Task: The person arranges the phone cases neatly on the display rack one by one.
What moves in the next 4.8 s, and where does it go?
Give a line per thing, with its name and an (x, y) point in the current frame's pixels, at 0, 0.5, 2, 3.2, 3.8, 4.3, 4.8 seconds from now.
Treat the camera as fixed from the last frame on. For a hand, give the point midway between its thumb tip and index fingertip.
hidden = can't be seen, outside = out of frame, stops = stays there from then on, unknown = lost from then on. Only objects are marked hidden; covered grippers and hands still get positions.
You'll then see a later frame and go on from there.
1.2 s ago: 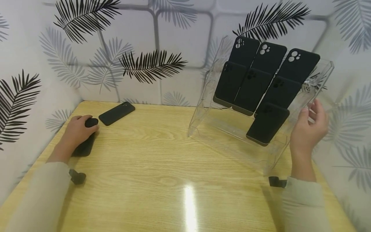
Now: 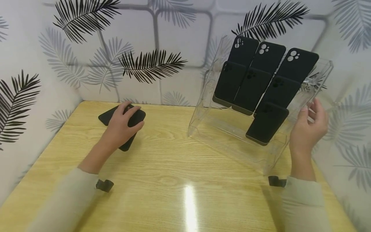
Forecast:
black phone case: (130, 130) (155, 125) (237, 107) (246, 112) stops
left hand: (146, 115) (168, 112) (242, 93) (253, 104) (247, 101) (206, 98) (164, 100)

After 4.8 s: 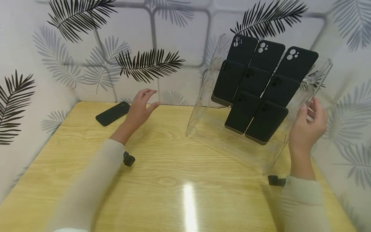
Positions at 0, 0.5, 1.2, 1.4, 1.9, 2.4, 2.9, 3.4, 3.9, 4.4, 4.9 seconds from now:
black phone case: (114, 113) (114, 113) (118, 114) (119, 117) (121, 119) (122, 118) (130, 119) (146, 123) (171, 122) (193, 114) (210, 100)
left hand: (162, 99) (144, 102) (137, 108) (138, 109) (138, 110) (139, 107) (148, 111) (162, 116) (183, 113) (201, 105) (216, 89)

